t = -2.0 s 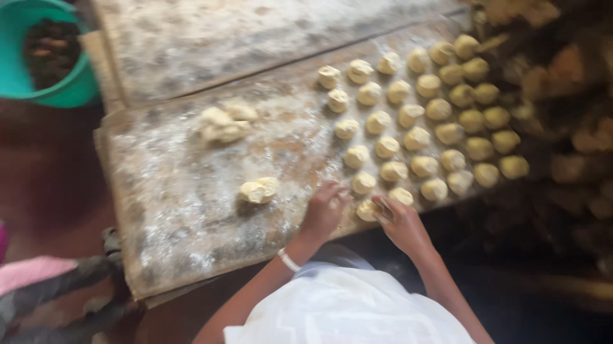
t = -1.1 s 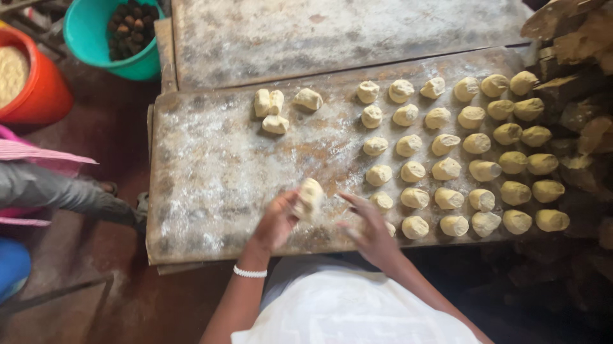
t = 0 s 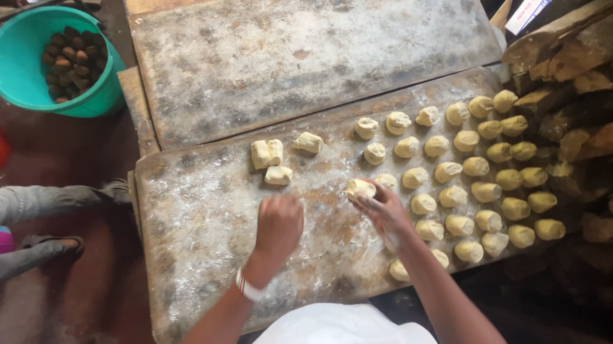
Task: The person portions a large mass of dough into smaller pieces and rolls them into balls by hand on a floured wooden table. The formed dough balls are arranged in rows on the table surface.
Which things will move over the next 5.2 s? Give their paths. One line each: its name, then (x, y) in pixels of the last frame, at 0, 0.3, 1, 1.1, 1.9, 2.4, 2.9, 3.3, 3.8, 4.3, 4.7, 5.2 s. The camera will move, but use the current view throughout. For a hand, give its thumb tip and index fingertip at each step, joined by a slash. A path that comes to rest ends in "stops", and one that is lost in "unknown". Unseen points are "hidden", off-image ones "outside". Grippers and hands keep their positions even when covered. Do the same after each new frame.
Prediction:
pale dough piece: (360, 189) (346, 139) (330, 135) stops
pale dough piece: (307, 142) (314, 142) (297, 180) (297, 180) (330, 193) (341, 163) (338, 163) (342, 166) (342, 166) (342, 166) (342, 163) (342, 160)
pale dough piece: (278, 175) (278, 175) (278, 175) (278, 175) (278, 175) (278, 175) (282, 174) (285, 174) (326, 214) (349, 194) (344, 194) (344, 189)
left hand: (299, 211)/(296, 212) (308, 147)/(319, 137) (301, 187)/(294, 171) (300, 189)/(293, 174) (327, 216)/(307, 176) (300, 205)/(299, 194) (284, 183)/(282, 169) (289, 180)/(286, 172) (330, 227)/(318, 207) (316, 211)/(314, 202) (336, 171)/(345, 157) (337, 166)/(342, 156)
right hand: (361, 195)/(360, 180) (343, 151)/(345, 134) (326, 143)/(323, 131) (326, 141)/(325, 131) (336, 196)/(333, 184) (339, 163)/(335, 158) (344, 161)/(340, 153) (318, 202)/(312, 198) (326, 216)/(326, 203) (349, 199)/(343, 188) (351, 203)/(343, 185) (348, 199)/(346, 182)

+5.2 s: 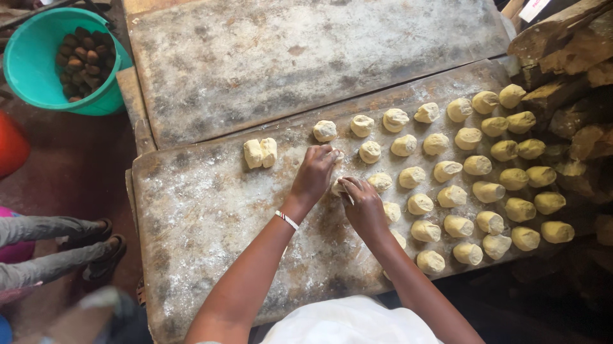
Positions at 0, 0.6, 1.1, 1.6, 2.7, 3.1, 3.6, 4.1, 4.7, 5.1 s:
pale dough piece: (272, 250) (272, 250) (272, 250) (276, 252) (305, 237) (303, 231) (308, 223) (354, 222) stops
left hand: (333, 163)/(337, 153) (323, 171)/(324, 161) (292, 211)/(294, 206) (277, 263)/(285, 240) (313, 248)/(309, 225) (311, 242)/(304, 221) (315, 233)/(310, 216) (338, 237)/(333, 217) (342, 220)/(342, 214) (349, 203)/(349, 188)
right hand: (342, 197)/(340, 180) (339, 193)/(334, 184) (341, 187)/(345, 174) (345, 193)/(341, 184) (344, 193)/(348, 185) (339, 193)/(344, 179) (327, 198)/(334, 176) (350, 233)/(345, 218) (351, 227)/(345, 210) (349, 230)/(347, 215)

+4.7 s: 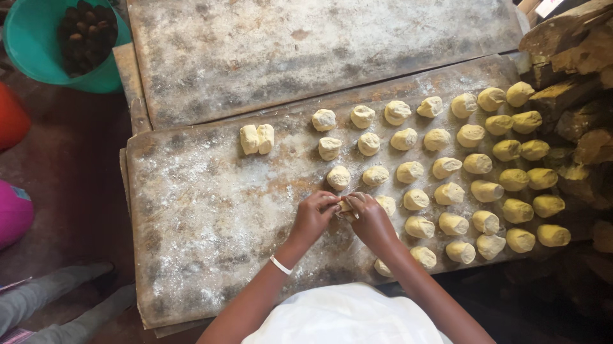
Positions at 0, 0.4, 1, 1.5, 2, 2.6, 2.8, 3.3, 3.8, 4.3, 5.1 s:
pale dough piece: (265, 139) (265, 139) (265, 139) (265, 139) (281, 191) (298, 243) (326, 252) (348, 237) (351, 243) (348, 240) (357, 255)
pale dough piece: (249, 140) (249, 140) (249, 140) (245, 143) (260, 202) (268, 270) (281, 277) (310, 270) hidden hidden (363, 299)
left hand: (339, 209)/(340, 203) (348, 192)/(348, 177) (339, 213)/(341, 207) (262, 141)/(236, 128) (274, 204)/(265, 189) (266, 247)/(276, 242) (285, 249)/(291, 244) (330, 251)/(330, 243) (344, 250)/(344, 234) (343, 249)/(346, 235) (341, 284)/(344, 267)
right hand: (349, 216)/(343, 199) (346, 219)/(345, 204) (350, 220)/(348, 200) (343, 221)/(347, 198) (293, 238)/(306, 209) (295, 256)/(305, 233) (321, 253)/(333, 232) (352, 245)/(350, 223) (354, 255)/(352, 234) (356, 249)/(349, 231) (367, 296)/(365, 276)

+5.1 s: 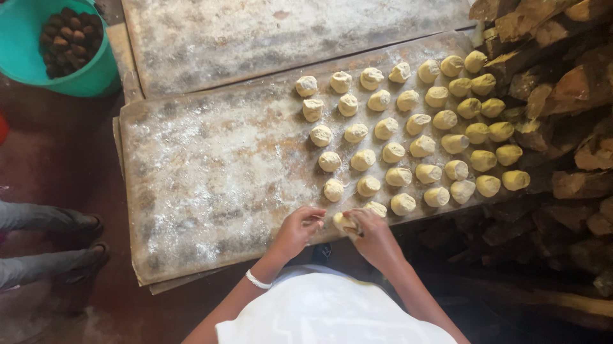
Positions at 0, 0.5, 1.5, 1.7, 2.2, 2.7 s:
left hand: (324, 224)/(326, 212) (333, 225)/(338, 212) (313, 226)/(314, 217) (294, 227)/(297, 220) (263, 221)/(267, 217) (231, 232)/(235, 226)
right hand: (347, 230)/(345, 213) (346, 232)/(342, 216) (352, 237)/(350, 215) (350, 227)/(350, 210) (337, 193)/(346, 174) (327, 157)/(342, 134)

